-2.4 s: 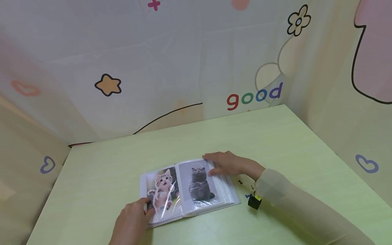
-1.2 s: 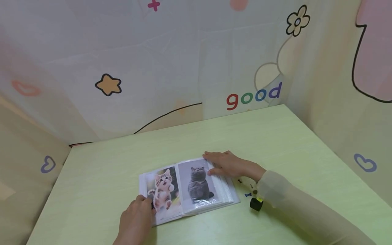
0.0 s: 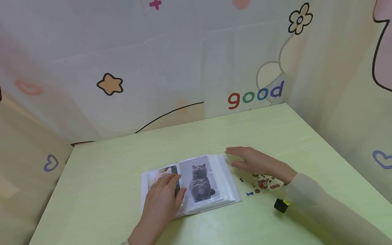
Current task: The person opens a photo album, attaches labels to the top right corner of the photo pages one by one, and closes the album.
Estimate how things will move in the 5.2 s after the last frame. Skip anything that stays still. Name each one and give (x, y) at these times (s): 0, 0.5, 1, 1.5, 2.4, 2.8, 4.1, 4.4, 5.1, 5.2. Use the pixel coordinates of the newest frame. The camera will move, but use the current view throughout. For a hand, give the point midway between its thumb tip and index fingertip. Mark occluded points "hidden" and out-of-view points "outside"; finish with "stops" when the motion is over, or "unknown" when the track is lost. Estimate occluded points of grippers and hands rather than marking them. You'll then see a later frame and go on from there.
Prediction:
left hand: (185, 178) (203, 173) (220, 172) (236, 172) (244, 182) stops
right hand: (228, 156) (238, 158) (248, 161) (253, 164) (254, 170) (254, 171) (255, 172) (255, 171) (260, 171) (260, 172)

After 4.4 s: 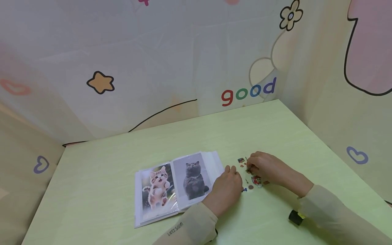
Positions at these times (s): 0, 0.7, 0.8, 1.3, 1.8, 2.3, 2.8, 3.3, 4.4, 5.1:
small yellow cartoon sticker: (250, 169) (254, 171) (254, 172) (255, 172) (256, 172) (257, 171) (257, 171) (254, 172) (245, 164) (232, 162)
left hand: (236, 181) (236, 180) (236, 180) (234, 179) (235, 179) (235, 178) (236, 180) (235, 180) (213, 171) (190, 172)
right hand: (248, 167) (253, 168) (253, 168) (255, 168) (256, 170) (257, 168) (257, 168) (255, 170) (246, 160) (233, 157)

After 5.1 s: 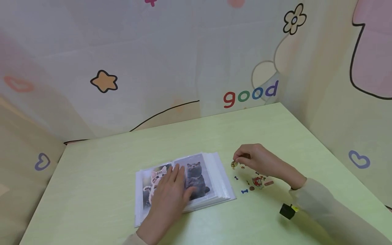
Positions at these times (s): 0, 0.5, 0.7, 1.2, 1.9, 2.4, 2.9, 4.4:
small yellow cartoon sticker: (234, 164) (221, 163) (215, 163) (200, 161) (176, 161) (169, 164) (167, 167) (167, 170)
left hand: (191, 173) (178, 176) (175, 176) (172, 178) (172, 179) (171, 180) (170, 181) (175, 186)
right hand: (235, 159) (221, 158) (216, 157) (202, 156) (179, 156) (173, 158) (170, 160) (168, 162)

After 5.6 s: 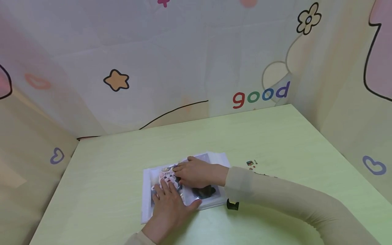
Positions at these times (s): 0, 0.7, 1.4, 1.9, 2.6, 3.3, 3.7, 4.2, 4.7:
right hand: (180, 175) (181, 171) (180, 175) (182, 178) (181, 173) (182, 167) (182, 176) stops

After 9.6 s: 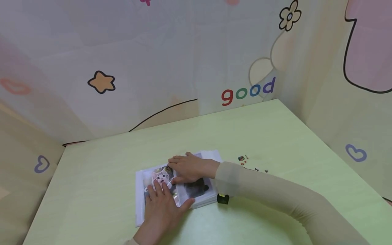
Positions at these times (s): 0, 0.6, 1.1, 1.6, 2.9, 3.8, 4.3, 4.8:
left hand: (181, 186) (176, 187) (174, 182) (175, 179) (201, 172) (223, 171) (236, 173) (241, 176)

